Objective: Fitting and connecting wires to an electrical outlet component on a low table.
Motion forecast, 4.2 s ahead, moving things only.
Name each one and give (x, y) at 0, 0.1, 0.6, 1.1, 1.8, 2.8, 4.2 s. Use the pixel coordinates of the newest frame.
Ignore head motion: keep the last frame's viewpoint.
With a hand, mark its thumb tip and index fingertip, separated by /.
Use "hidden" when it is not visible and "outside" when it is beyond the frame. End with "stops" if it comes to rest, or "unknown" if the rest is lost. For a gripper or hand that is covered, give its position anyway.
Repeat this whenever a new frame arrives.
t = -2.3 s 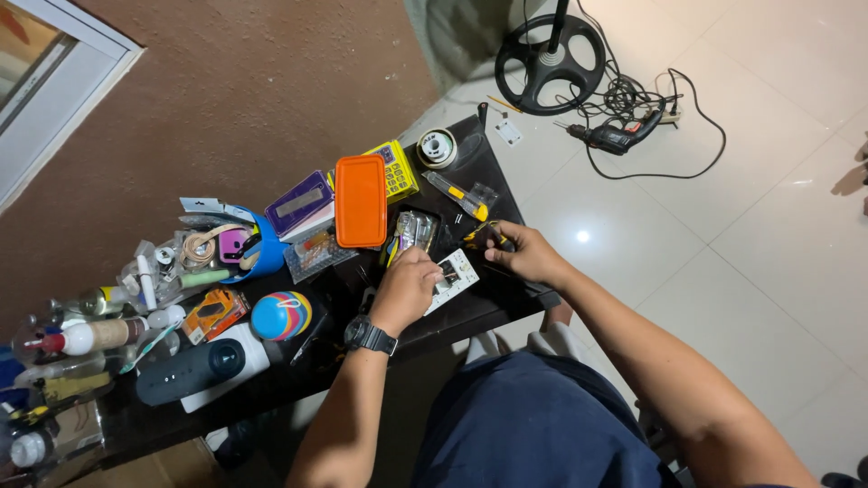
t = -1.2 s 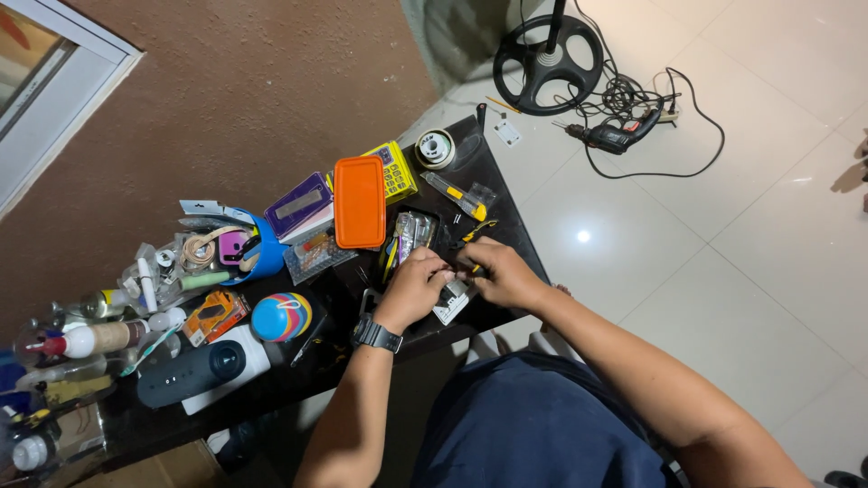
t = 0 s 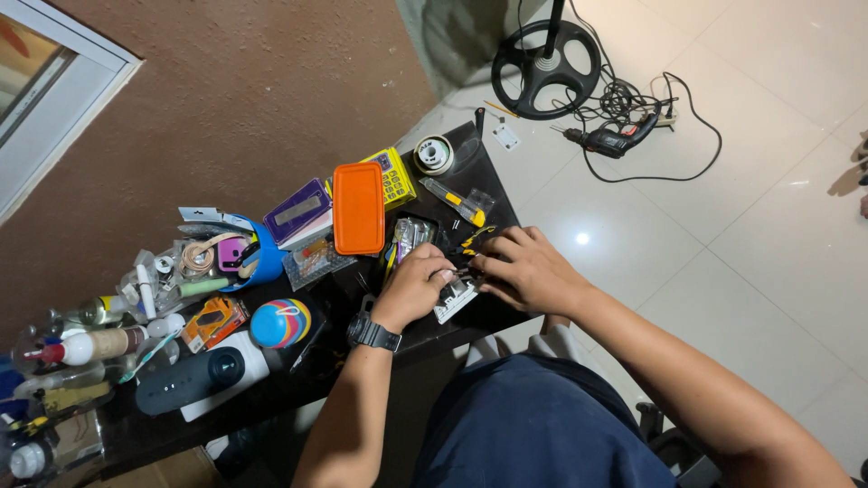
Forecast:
black and yellow pliers: (471, 274) (471, 272) (470, 274) (471, 271) (488, 262) (473, 271) (481, 267)
right hand: (478, 285)/(475, 264) (479, 283)/(478, 262) (483, 279)/(478, 260) (483, 282)/(481, 274) (494, 274)/(503, 260) (479, 275)/(481, 258) (488, 278)/(489, 255)

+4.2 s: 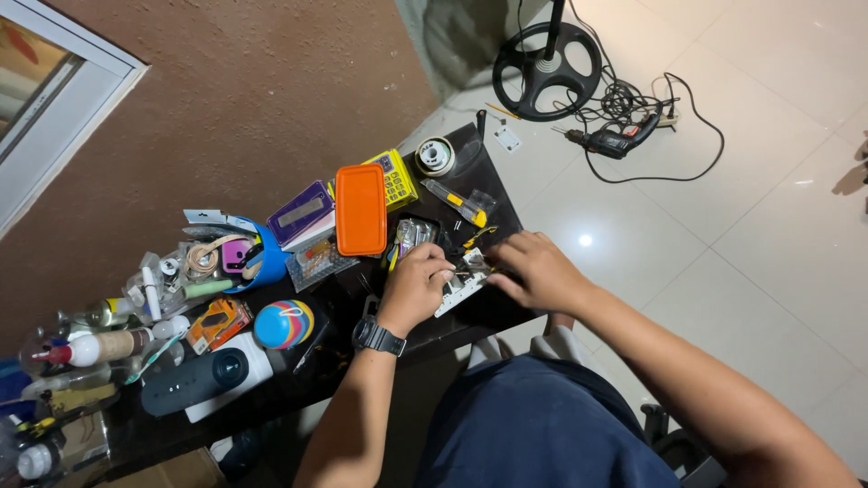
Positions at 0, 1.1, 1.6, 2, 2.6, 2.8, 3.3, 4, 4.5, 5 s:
black and yellow pliers: (481, 268) (477, 273) (500, 294) (484, 273) (475, 278) (475, 276) (504, 295) (479, 274) (471, 274) (502, 249)
right hand: (489, 280)/(490, 257) (484, 280)/(485, 265) (498, 272)/(485, 280) (488, 287)/(488, 260) (482, 286)/(482, 267) (481, 289)/(485, 273) (502, 273)/(497, 282) (474, 290)/(471, 262) (468, 291)/(463, 273) (497, 265)/(496, 251)

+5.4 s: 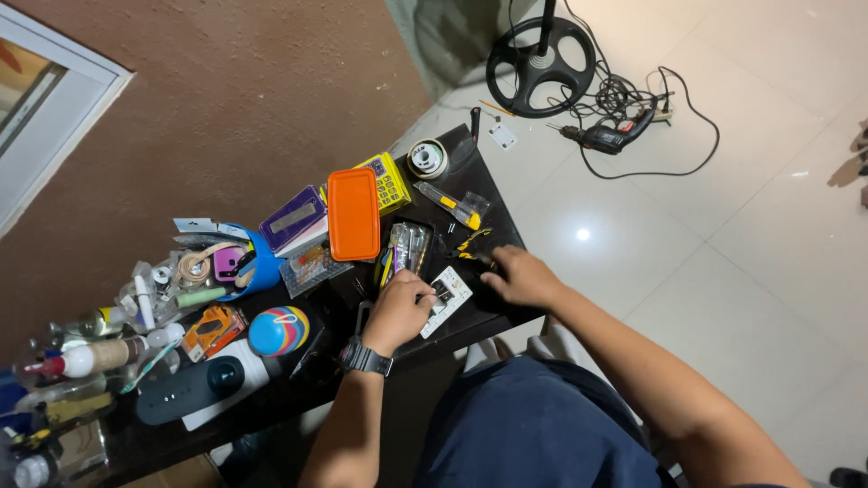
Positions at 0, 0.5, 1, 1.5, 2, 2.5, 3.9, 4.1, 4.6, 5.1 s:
white electrical outlet with attached wires: (445, 298) (441, 282) (443, 279) (441, 272) (455, 264) (458, 260) (455, 255) (455, 255) (456, 253) (441, 241)
black and yellow pliers: (490, 262) (461, 293) (477, 312) stops
small yellow and black wire cutters: (471, 245) (471, 245) (465, 247) (486, 252) (468, 286) (468, 280) (474, 280) (475, 280) (476, 280) (478, 269)
left hand: (431, 300)/(433, 297) (428, 290)/(430, 287) (432, 286)/(433, 278) (438, 279)/(437, 273) (447, 279)/(450, 270) (452, 280)/(456, 271) (454, 280)/(457, 272) (455, 279)/(458, 271) (458, 277)/(460, 270) (461, 274)/(460, 263)
right hand: (490, 276)/(494, 264) (479, 295)/(481, 280) (477, 261)/(474, 245) (494, 261)/(481, 250) (471, 298)/(476, 302) (470, 291)/(476, 299) (468, 289)/(477, 301) (470, 288)/(477, 299) (467, 292)/(480, 300) (464, 283)/(473, 288)

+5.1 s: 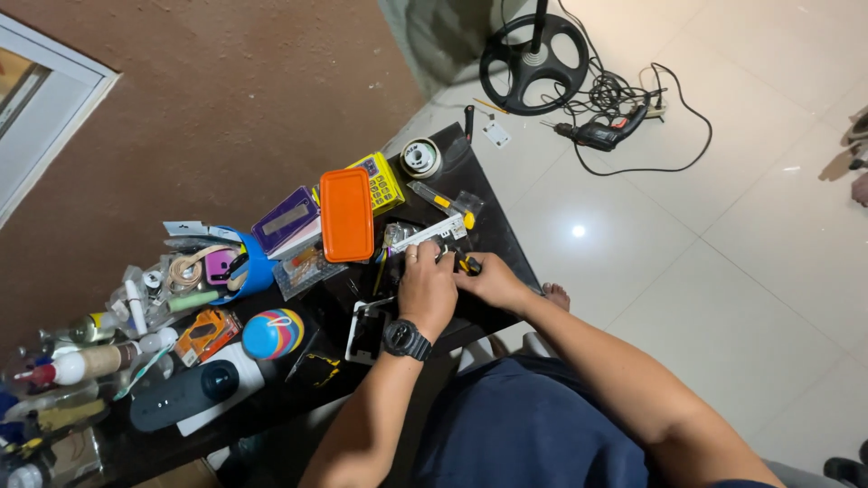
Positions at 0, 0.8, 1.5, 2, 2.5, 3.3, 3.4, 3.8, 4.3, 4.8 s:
white electrical outlet with attached wires: (430, 237) (420, 231) (427, 234) (434, 237) (428, 227) (421, 249) (414, 256) (423, 248) (417, 240) (420, 234)
left hand: (450, 270)/(449, 259) (426, 258)/(428, 254) (430, 255)/(430, 258) (435, 258)/(436, 261) (432, 272)/(436, 263) (443, 277)/(397, 235) (445, 277)/(399, 235) (441, 277)/(396, 235) (411, 249)/(396, 235) (372, 246)/(425, 237)
right hand: (454, 278)/(463, 283) (470, 280)/(474, 260) (467, 208)/(454, 198) (467, 204)/(458, 181) (455, 233)/(436, 202) (459, 264)/(461, 183) (439, 297)/(419, 238) (466, 252)/(460, 186) (477, 216)/(459, 192) (442, 252)/(435, 249)

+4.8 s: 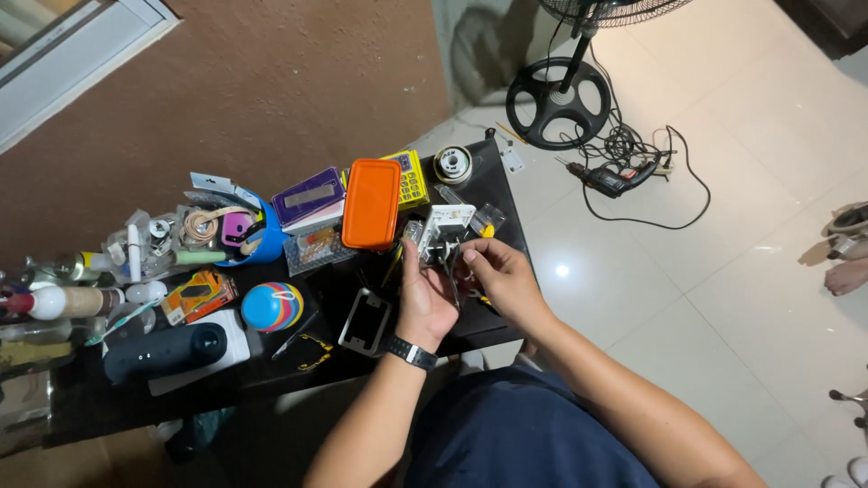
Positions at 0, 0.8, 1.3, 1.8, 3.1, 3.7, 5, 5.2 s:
white electrical outlet with attached wires: (445, 233) (441, 245) (438, 252) (435, 254) (437, 258) (427, 255) (425, 267) (429, 268)
left hand: (398, 234)/(448, 237) (447, 262)/(450, 252) (449, 281)/(450, 261) (448, 278)/(437, 228) (449, 285)/(444, 235) (439, 278)/(441, 240) (456, 285)/(439, 254) (459, 286)/(445, 256)
right hand: (465, 254)/(458, 249) (465, 260)/(459, 262) (462, 266)/(459, 264) (461, 264)/(458, 266) (462, 263)/(466, 270) (463, 267)/(456, 263) (494, 286)/(497, 277) (491, 274)/(492, 266)

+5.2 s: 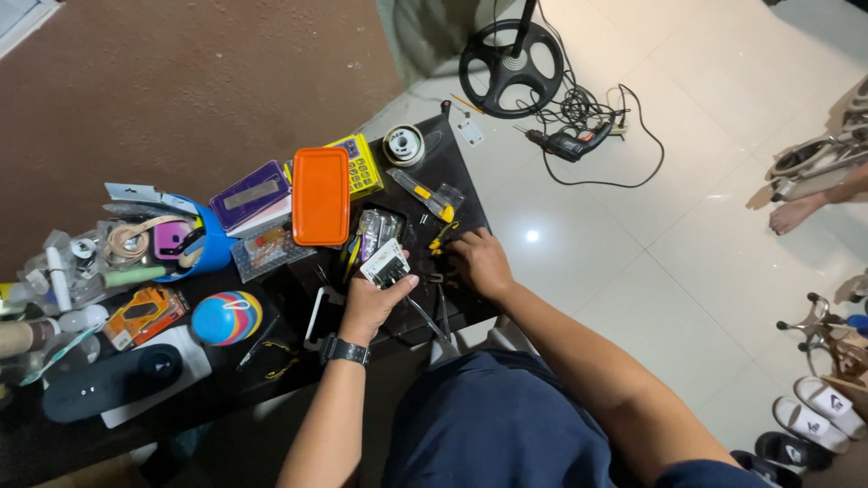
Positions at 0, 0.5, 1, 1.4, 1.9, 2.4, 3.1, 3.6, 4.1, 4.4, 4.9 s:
black and yellow pliers: hidden hidden (423, 262) (419, 272) (419, 267) (429, 266) (435, 267) (440, 262) (441, 260) (441, 262) (425, 269)
left hand: (420, 281)/(402, 251) (417, 281)/(393, 241) (417, 288)/(394, 248) (414, 279)/(379, 228) (422, 283)/(388, 236) (420, 285)/(400, 249) (423, 278)/(407, 255) (417, 284)/(395, 247) (430, 292)/(402, 246) (421, 290)/(403, 246) (402, 281)/(385, 242)
right hand: (454, 261)/(454, 253) (456, 295)/(449, 272) (439, 276)/(424, 255) (425, 286)/(418, 256) (431, 286)/(422, 254) (420, 294)/(413, 264) (422, 287)/(417, 263) (425, 281)/(421, 262) (429, 277)/(424, 260) (424, 280)/(421, 266) (433, 292)/(429, 265)

